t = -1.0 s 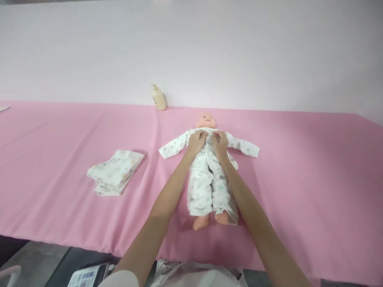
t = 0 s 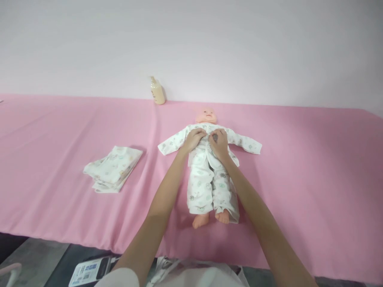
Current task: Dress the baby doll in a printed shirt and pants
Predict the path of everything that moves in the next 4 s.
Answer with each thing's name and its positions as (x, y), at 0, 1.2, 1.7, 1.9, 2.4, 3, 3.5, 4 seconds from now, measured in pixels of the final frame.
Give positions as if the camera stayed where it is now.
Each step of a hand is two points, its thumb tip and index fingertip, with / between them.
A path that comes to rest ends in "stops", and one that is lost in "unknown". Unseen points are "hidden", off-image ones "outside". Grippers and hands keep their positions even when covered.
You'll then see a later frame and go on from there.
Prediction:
printed baby pants: (212, 186) (212, 186) (212, 186) (212, 186) (212, 186) (212, 186) (214, 184) (215, 199)
right hand: (211, 136)/(211, 137) (212, 142)/(211, 144) (210, 147)/(211, 150) (210, 146)/(212, 151) (205, 149)/(210, 150) (264, 137)/(266, 139) (210, 139)/(214, 130) (215, 172)/(221, 166)

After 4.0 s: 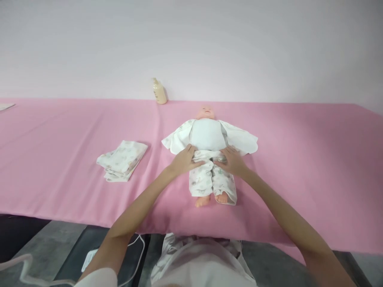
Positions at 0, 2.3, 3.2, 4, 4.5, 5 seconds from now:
printed baby pants: (212, 175) (207, 249) (194, 279) (195, 215) (197, 212) (198, 215)
left hand: (205, 161)/(198, 155) (195, 272)/(187, 256) unknown
right hand: (214, 160)/(219, 156) (221, 267)/(226, 264) (212, 246)/(228, 271) (248, 186)/(248, 187) (212, 191)/(211, 192) (235, 191)/(238, 195)

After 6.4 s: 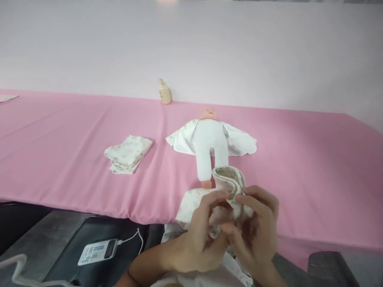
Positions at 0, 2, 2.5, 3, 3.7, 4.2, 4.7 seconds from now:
printed baby pants: (217, 198) (231, 216) (156, 120) (146, 128) stops
left hand: (232, 231)/(233, 198) (209, 204)/(232, 213) (148, 121)/(155, 119) (142, 117)/(141, 118) (192, 127)/(190, 124) (189, 130)/(184, 121) (186, 130)/(189, 124)
right hand: (229, 213)/(235, 200) (241, 278)/(215, 259) (251, 266)/(233, 249) (243, 244)/(228, 232) (196, 128)/(197, 127) (190, 129)/(190, 124) (193, 126)/(193, 123)

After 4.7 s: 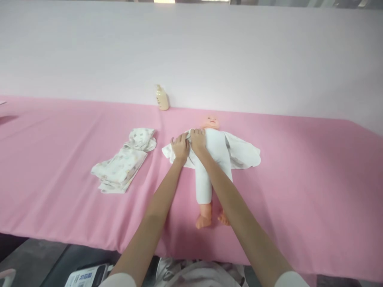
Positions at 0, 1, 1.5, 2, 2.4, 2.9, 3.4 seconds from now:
baby doll: (213, 152) (217, 151) (216, 152) (216, 151) (196, 139) (189, 138) (175, 131)
printed baby shirt: (212, 150) (213, 152) (213, 152) (213, 151) (220, 154) stops
right hand: (193, 136)/(192, 133) (210, 132)/(208, 122) (215, 134)/(217, 129) (236, 148)/(231, 140) (240, 152)/(239, 146) (201, 130)/(194, 132) unknown

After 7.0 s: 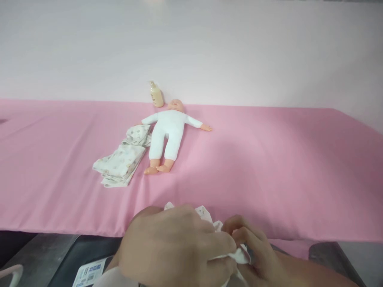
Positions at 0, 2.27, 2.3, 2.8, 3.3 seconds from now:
printed baby shirt: (212, 235) (257, 260) (258, 260) (269, 261) (281, 262)

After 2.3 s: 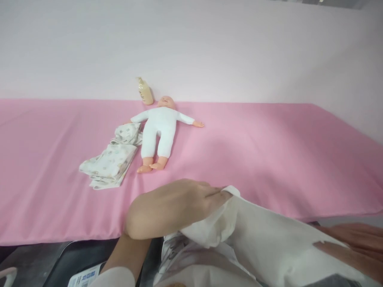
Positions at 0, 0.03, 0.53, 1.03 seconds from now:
printed baby shirt: (251, 237) (252, 237) (264, 237) (278, 237)

